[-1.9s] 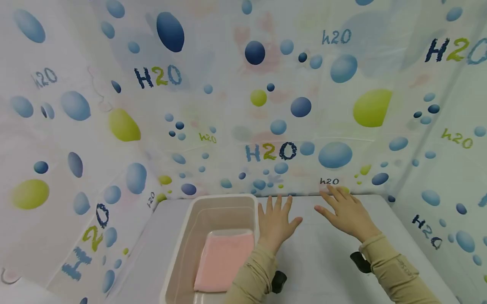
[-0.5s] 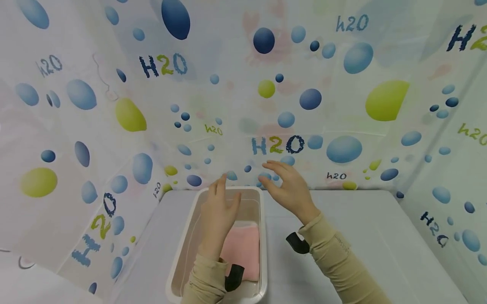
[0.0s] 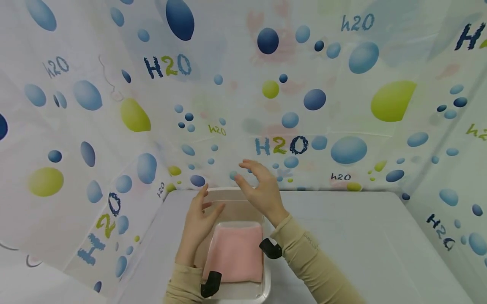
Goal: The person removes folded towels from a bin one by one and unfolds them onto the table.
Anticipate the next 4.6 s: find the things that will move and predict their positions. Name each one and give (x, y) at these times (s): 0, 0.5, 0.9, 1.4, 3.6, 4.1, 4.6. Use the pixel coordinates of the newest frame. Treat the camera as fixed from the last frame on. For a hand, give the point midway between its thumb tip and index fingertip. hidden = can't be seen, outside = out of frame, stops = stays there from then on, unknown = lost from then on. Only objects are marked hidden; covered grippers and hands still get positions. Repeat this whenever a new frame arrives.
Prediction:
pink towel: (235, 254) (235, 254) (235, 254) (235, 254) hidden hidden (228, 245)
left hand: (209, 194) (199, 202) (195, 204) (196, 209) (196, 212) (196, 212) (192, 205)
right hand: (231, 171) (219, 180) (213, 186) (214, 209) unknown

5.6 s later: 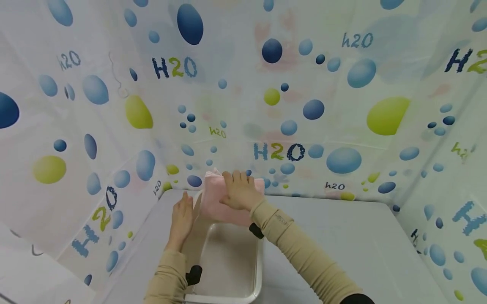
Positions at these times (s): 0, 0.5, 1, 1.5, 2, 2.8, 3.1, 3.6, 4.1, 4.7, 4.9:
pink towel: (231, 201) (233, 183) (239, 176) (251, 177) (274, 186) (330, 201) (337, 212) (334, 227) (332, 241) (331, 249) (331, 249)
left hand: (182, 195) (184, 195) (217, 194) (230, 184) (244, 172) (308, 189) (314, 202) (311, 217) (311, 231) (311, 240) (310, 241)
right hand: (216, 188) (220, 167) (233, 156) (267, 149) (295, 157) (337, 192) (342, 203) (339, 220) (336, 233) (337, 242) (337, 243)

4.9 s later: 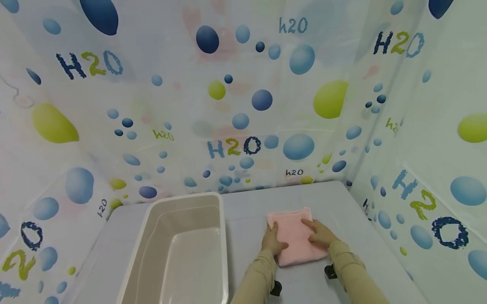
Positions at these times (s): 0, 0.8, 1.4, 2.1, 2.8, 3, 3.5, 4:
left hand: (275, 233) (310, 249) (311, 260) (301, 236) (268, 233) (260, 234) (253, 242) (251, 247)
right hand: (300, 230) (308, 221) (311, 221) (317, 218) (306, 232) (308, 232) (321, 228) (331, 227)

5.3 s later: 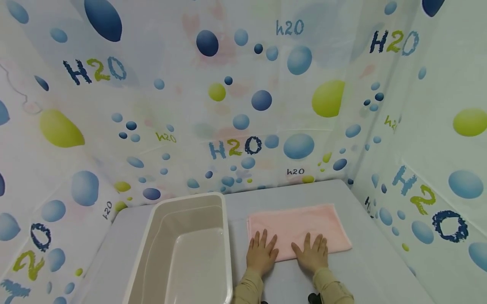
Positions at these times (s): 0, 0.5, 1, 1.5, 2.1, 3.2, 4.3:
pink towel: (298, 231) (288, 227) (283, 236) (280, 240) stops
left hand: (270, 242) (271, 248) (280, 263) unknown
right hand: (296, 239) (293, 234) (289, 233) (281, 231) (278, 243) (276, 241) (251, 240)

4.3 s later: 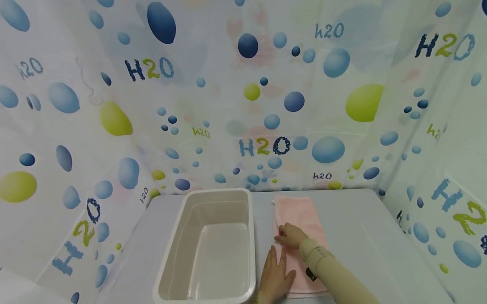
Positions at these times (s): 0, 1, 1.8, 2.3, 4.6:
pink towel: (301, 240) (300, 241) (306, 244) (315, 243) hidden
right hand: (273, 239) (279, 235) (316, 233) (341, 234) unknown

